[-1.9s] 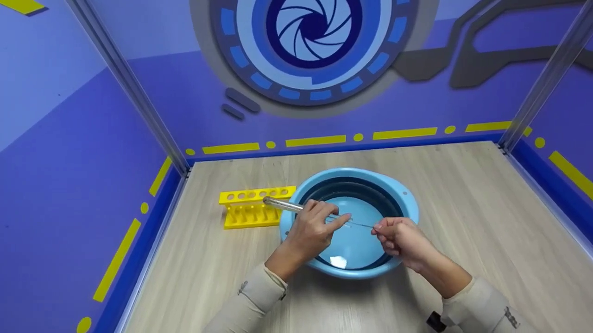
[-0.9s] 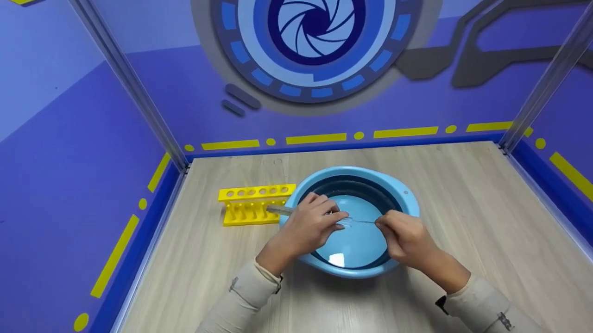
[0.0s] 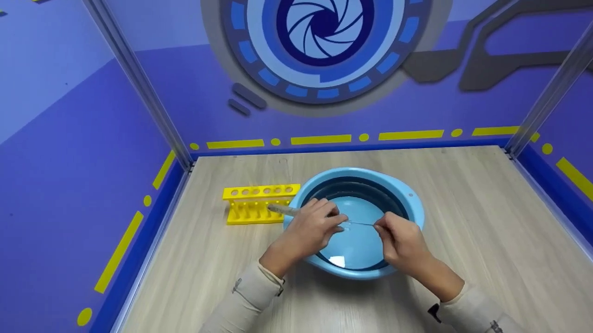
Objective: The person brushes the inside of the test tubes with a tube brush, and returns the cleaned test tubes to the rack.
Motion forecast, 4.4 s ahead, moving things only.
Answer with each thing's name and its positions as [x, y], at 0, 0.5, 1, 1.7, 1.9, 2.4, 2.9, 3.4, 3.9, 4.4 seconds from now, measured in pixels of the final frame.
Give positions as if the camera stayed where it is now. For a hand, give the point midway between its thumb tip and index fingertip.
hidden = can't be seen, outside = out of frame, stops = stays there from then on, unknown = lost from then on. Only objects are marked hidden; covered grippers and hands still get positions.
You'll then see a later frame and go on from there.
right hand: [376, 230] [376, 230] [376, 233] [384, 236] [381, 235] [376, 240] [381, 239] [376, 240] [378, 245] [382, 243]

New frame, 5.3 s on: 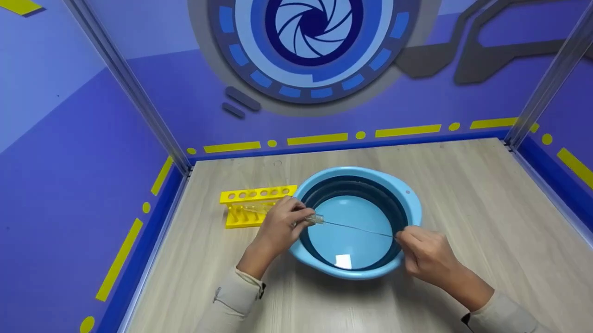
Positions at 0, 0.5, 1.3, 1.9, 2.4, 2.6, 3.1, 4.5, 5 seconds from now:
clear glass test tube: [281, 213] [281, 212] [269, 213] [269, 213] [280, 212] [283, 212] [296, 214] [303, 219] [304, 221]
wire tube brush with tan bristles: [347, 227] [353, 224] [367, 222] [368, 220] [353, 219] [347, 219] [331, 219] [324, 221] [323, 223]
left hand: [318, 218] [318, 218] [307, 217] [309, 214] [321, 216] [322, 217] [335, 220] [343, 224] [342, 230]
right hand: [403, 241] [409, 237] [425, 234] [424, 235] [406, 236] [399, 236] [381, 238] [369, 229] [369, 230]

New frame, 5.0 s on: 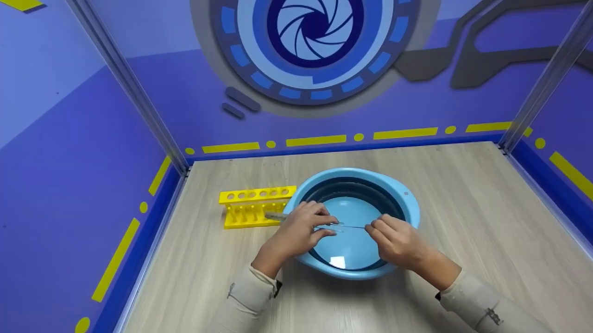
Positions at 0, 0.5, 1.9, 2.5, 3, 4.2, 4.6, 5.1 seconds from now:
clear glass test tube: [304, 221] [300, 213] [299, 210] [297, 220] [297, 219] [290, 220] [287, 220] [277, 223]
wire tube brush with tan bristles: [323, 223] [319, 220] [321, 216] [321, 222] [323, 223] [346, 223] [351, 222] [359, 223]
left hand: [342, 230] [338, 220] [336, 218] [334, 228] [331, 228] [326, 227] [323, 225] [316, 226]
right hand: [369, 230] [368, 235] [367, 233] [373, 229] [377, 229] [403, 229] [409, 228] [414, 228]

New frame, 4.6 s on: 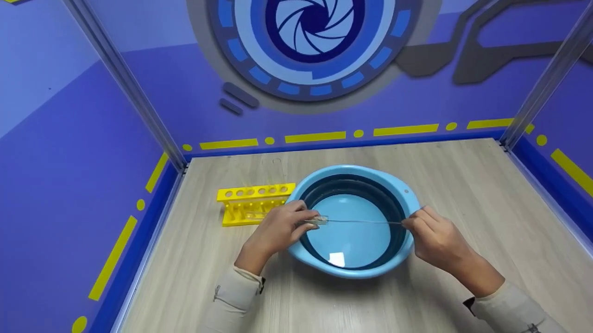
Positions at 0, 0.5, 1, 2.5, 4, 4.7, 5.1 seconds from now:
clear glass test tube: [286, 218] [276, 222] [268, 222] [285, 217] [303, 218] [301, 217] [303, 223]
wire tube brush with tan bristles: [351, 221] [358, 222] [367, 222] [353, 219] [322, 220] [320, 220] [324, 226]
left hand: [323, 224] [315, 224] [307, 226] [326, 221] [343, 224] [342, 225] [344, 235]
right hand: [409, 227] [415, 227] [425, 226] [405, 224] [372, 233] [369, 236] [375, 238]

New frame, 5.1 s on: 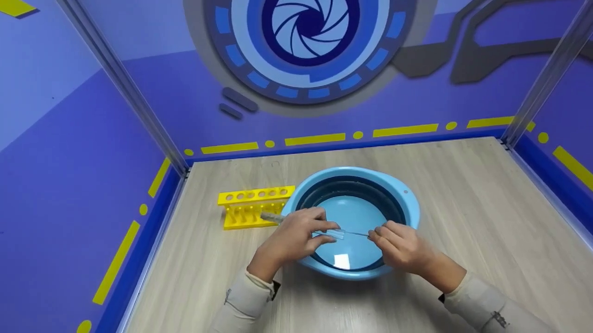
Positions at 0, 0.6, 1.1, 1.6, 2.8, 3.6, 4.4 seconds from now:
clear glass test tube: [302, 226] [299, 219] [299, 226] [297, 213] [297, 227] [283, 228] [270, 228]
wire tube brush with tan bristles: [322, 228] [318, 223] [319, 228] [317, 218] [317, 230] [330, 231] [344, 227]
left hand: [342, 237] [340, 223] [340, 235] [338, 219] [336, 233] [322, 233] [310, 231]
right hand: [373, 239] [368, 236] [369, 237] [368, 232] [370, 237] [384, 234] [400, 227]

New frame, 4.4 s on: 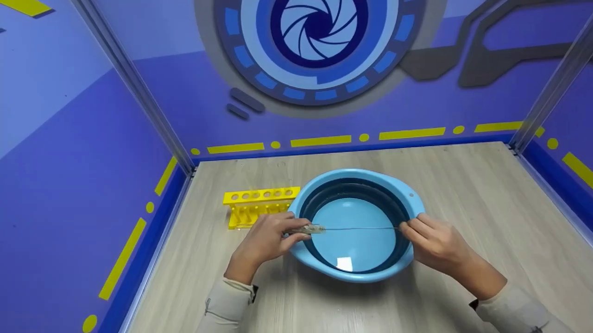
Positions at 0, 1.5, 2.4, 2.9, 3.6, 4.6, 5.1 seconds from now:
clear glass test tube: [275, 228] [253, 230] [250, 210] [252, 200] [260, 189] [266, 192] [266, 192]
wire tube brush with tan bristles: [349, 228] [382, 220] [375, 234] [367, 231] [362, 230] stops
left hand: [315, 232] [294, 231] [275, 201] [268, 193] [267, 185] [265, 173] [266, 174]
right hand: [405, 230] [438, 223] [418, 233] [405, 231] [400, 229] [404, 225] [405, 226]

